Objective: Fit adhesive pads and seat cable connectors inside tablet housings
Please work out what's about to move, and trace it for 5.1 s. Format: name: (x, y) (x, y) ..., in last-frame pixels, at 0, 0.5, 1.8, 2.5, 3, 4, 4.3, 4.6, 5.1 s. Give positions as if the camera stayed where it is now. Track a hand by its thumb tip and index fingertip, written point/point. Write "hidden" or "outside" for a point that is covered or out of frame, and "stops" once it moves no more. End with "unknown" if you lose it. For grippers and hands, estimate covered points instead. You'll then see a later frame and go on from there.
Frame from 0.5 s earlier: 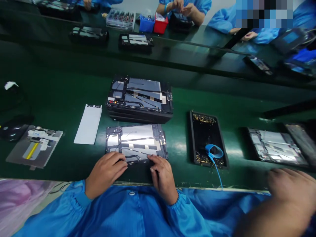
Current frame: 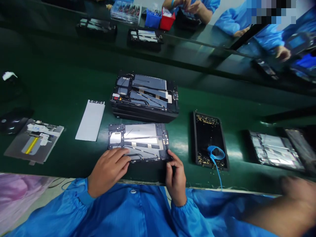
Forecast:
white backing sheet with adhesive pads: (90, 120) (90, 120) (90, 120) (90, 120) (90, 120) (90, 120) (90, 120) (86, 124) (96, 155)
left hand: (125, 162)/(129, 157) (120, 166)/(111, 144) (130, 162)/(134, 161) (131, 163)/(133, 163) (133, 163)/(134, 163) (134, 162)/(134, 163) (130, 165)/(134, 163) (102, 136)/(102, 126) (98, 154)/(99, 144)
right hand: (169, 165)/(168, 164) (164, 173)/(163, 174) (140, 166)/(135, 163) (139, 166)/(134, 162) (144, 168)/(141, 164) (143, 169)/(138, 162) (146, 172)/(138, 164) (141, 168)/(134, 161) (97, 140)/(96, 141)

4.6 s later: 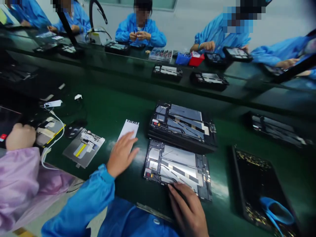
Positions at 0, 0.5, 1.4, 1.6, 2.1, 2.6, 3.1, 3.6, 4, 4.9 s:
open black tablet housing: (177, 169) (178, 167) (178, 167) (177, 164) (168, 159) stops
white backing sheet with adhesive pads: (125, 137) (129, 168) (123, 156) (120, 158) stops
left hand: (139, 152)/(140, 142) (133, 168)/(134, 158) (140, 173)/(137, 154) (156, 177)/(153, 157) (177, 188)/(178, 188) (177, 184)/(178, 187) (179, 184)/(181, 187) (181, 185)/(183, 186) (180, 185)/(184, 186) (180, 184)/(179, 182)
right hand: (174, 198)/(169, 187) (135, 155)/(133, 155) (220, 187)/(216, 187) (217, 192)/(214, 193) (190, 193)/(185, 188) (187, 191)/(180, 185) (187, 191)/(180, 183) (191, 192)/(189, 187) (191, 191)/(187, 186) (189, 194)/(187, 185)

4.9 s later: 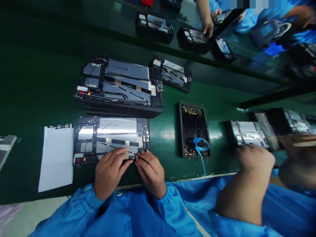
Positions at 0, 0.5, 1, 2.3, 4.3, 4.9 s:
open black tablet housing: (112, 140) (112, 140) (112, 140) (116, 107) (115, 81) (115, 81)
open black tablet housing: (171, 72) (171, 72) (171, 72) (171, 72) (109, 173) (102, 163)
white backing sheet with adhesive pads: (56, 157) (56, 157) (56, 157) (56, 157) (56, 157) (70, 171)
left hand: (129, 160)/(128, 159) (130, 160)/(128, 155) (127, 165)/(129, 160) (72, 147)/(62, 109) (77, 181)/(80, 160) (73, 170)/(69, 152)
right hand: (139, 165)/(134, 160) (140, 164)/(138, 156) (136, 169)/(132, 160) (159, 142)/(172, 123) unknown

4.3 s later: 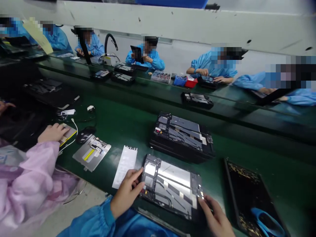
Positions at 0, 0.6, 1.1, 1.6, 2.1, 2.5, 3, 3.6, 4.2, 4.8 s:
open black tablet housing: (171, 186) (167, 176) (167, 176) (170, 175) (172, 174) (173, 175) (177, 175) (173, 174) stops
white backing sheet with adhesive pads: (125, 167) (131, 177) (131, 173) (134, 164) stops
left hand: (142, 184)/(144, 170) (134, 176)/(136, 163) (134, 172)/(136, 159) (156, 192)/(159, 187) (160, 194)/(163, 193) (167, 200)/(166, 196) (163, 174)/(165, 174) (158, 192)/(160, 190) (161, 192)/(162, 193) (162, 192)/(162, 194)

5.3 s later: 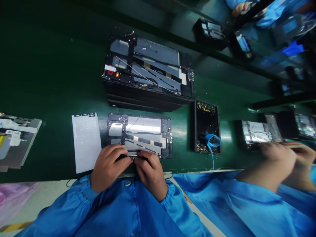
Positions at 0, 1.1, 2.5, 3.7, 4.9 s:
open black tablet housing: (139, 136) (139, 138) (130, 144) (143, 139) (131, 134)
white backing sheet with adhesive pads: (86, 142) (86, 142) (81, 149) (86, 144) (86, 144)
left hand: (129, 159)/(130, 160) (117, 160)/(118, 161) (87, 151)/(89, 140) (124, 164)/(131, 158) (141, 159)/(142, 158)
right hand: (138, 163)/(134, 160) (135, 168)/(130, 160) (148, 141)/(145, 145) (171, 164)/(169, 164) (152, 157)/(149, 157)

